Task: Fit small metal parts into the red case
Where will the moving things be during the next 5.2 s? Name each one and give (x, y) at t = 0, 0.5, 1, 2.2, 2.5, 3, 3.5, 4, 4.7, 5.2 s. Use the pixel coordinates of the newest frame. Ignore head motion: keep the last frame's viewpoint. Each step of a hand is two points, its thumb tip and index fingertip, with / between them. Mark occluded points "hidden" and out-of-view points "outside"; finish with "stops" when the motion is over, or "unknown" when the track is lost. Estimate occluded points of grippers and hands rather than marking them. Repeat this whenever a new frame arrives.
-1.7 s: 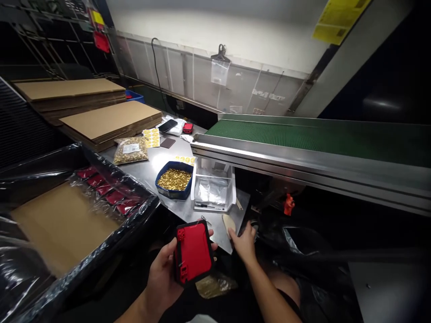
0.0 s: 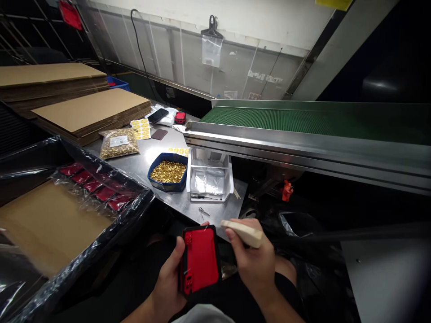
red and black plastic case: (201, 259) (202, 259) (201, 257) (204, 254) (204, 261) (203, 266) (191, 268) (182, 266) (180, 261) (188, 280)
beige half-round sponge: (242, 232) (221, 284) (244, 220) (230, 217) stops
metal nail clipper: (203, 213) (203, 213) (203, 213) (203, 213) (203, 213) (203, 213) (203, 213) (203, 208) (208, 220) (226, 250)
left hand: (188, 235)/(206, 230) (189, 236)/(213, 237) (188, 231)/(214, 238) (208, 280)/(212, 236) (208, 289)/(212, 239) (210, 307)/(212, 246) (168, 251)/(196, 232) (156, 246)/(186, 233) (174, 306)/(187, 233) (202, 318)/(200, 247)
right hand: (227, 238)/(227, 231) (210, 277)/(211, 263) (236, 221)/(243, 212) (219, 251)/(221, 228) (219, 257)/(216, 238) (218, 262)/(217, 245) (210, 217)/(213, 209) (206, 210)/(209, 207) (211, 216)/(208, 213) (230, 259)/(226, 242)

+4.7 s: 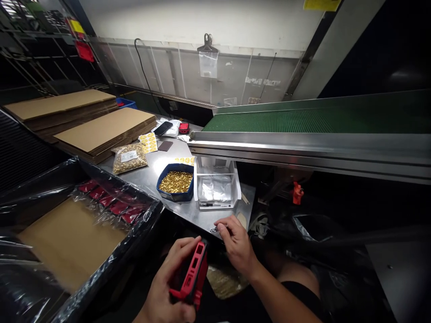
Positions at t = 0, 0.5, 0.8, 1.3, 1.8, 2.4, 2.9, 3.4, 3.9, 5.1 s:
red and black plastic case: (191, 275) (200, 296) (200, 302) (201, 311) (207, 315) (209, 312) (208, 311) (205, 305) (204, 302) (195, 311)
metal nail clipper: (216, 230) (234, 263) (232, 268) (233, 269) (232, 282) (239, 277) (239, 271) (236, 270) (244, 252) (253, 248)
left hand: outside/(196, 245) outside/(210, 260) outside/(210, 266) outside/(213, 276) outside/(217, 275) outside/(220, 273) outside/(220, 272) outside/(215, 268) (216, 318)/(214, 265) (198, 288)/(198, 274)
right hand: (220, 225)/(216, 223) (241, 272)/(235, 253) (242, 274)/(235, 258) (245, 272)/(240, 260) (248, 296)/(239, 275) (254, 286)/(249, 268) (252, 277)/(247, 265) (247, 277)/(243, 264) (251, 256)/(250, 241) (250, 253)/(251, 247)

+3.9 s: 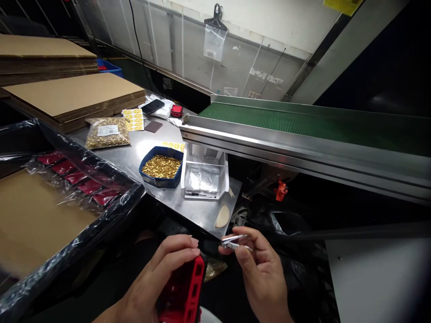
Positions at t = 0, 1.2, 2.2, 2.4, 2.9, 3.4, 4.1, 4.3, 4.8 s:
red and black plastic case: (183, 291) (169, 297) (167, 309) (170, 294) (178, 299) (179, 297) (182, 301) (183, 303) (185, 311)
metal nail clipper: (234, 242) (232, 239) (215, 251) (209, 258) (182, 269) (184, 267) (187, 269) stops
left hand: (194, 306)/(198, 254) (174, 275)/(175, 262) (181, 263)/(188, 277) (174, 251)/(186, 260) (166, 244)/(192, 248) (168, 243)/(193, 247) (172, 244)/(196, 249) (174, 245)/(197, 250) (180, 244)/(204, 269)
right hand: (236, 247)/(235, 232) (230, 243)/(232, 238) (218, 255)/(213, 256) (208, 262)/(206, 261) (184, 278)/(183, 275) (186, 277)/(184, 274) (190, 277)/(185, 277) (195, 275)/(190, 276) (195, 278)/(189, 262)

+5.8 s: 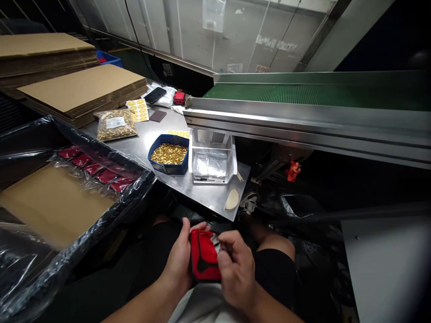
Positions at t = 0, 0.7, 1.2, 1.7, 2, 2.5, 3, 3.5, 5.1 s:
red and black plastic case: (205, 255) (222, 254) (225, 254) (220, 249) (226, 244) (228, 249) (226, 263) (203, 252) (207, 264)
metal nail clipper: (216, 243) (230, 221) (232, 219) (241, 218) (249, 219) (249, 217) (251, 224) (241, 221) (226, 249)
left hand: (190, 221)/(205, 222) (228, 264)/(220, 234) (225, 261)/(220, 240) (218, 264)/(208, 238) (221, 259)/(211, 233) (229, 262)/(214, 255) (228, 257)/(230, 234) (191, 229)/(217, 235) (218, 286)/(213, 230)
right hand: (221, 250)/(215, 244) (238, 218)/(226, 228) (239, 215)/(228, 227) (249, 215)/(237, 221) (254, 218)/(243, 224) (254, 222)/(243, 225) (254, 230)/(244, 225) (242, 226)/(239, 225) (219, 257)/(214, 266)

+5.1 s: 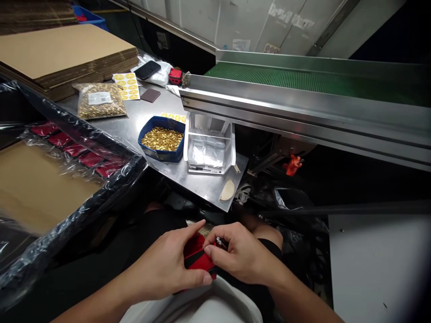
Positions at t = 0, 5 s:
metal nail clipper: (220, 242) (205, 189)
right hand: (213, 250)/(206, 258) (201, 141)/(201, 146)

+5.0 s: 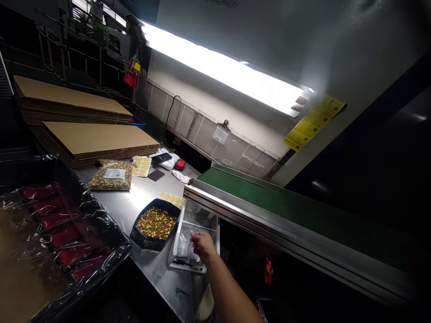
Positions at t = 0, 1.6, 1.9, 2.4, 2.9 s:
small clear plastic bag: (191, 235) outside outside outside outside
right hand: (191, 231)/(191, 236) (163, 317)/(166, 314) outside outside outside

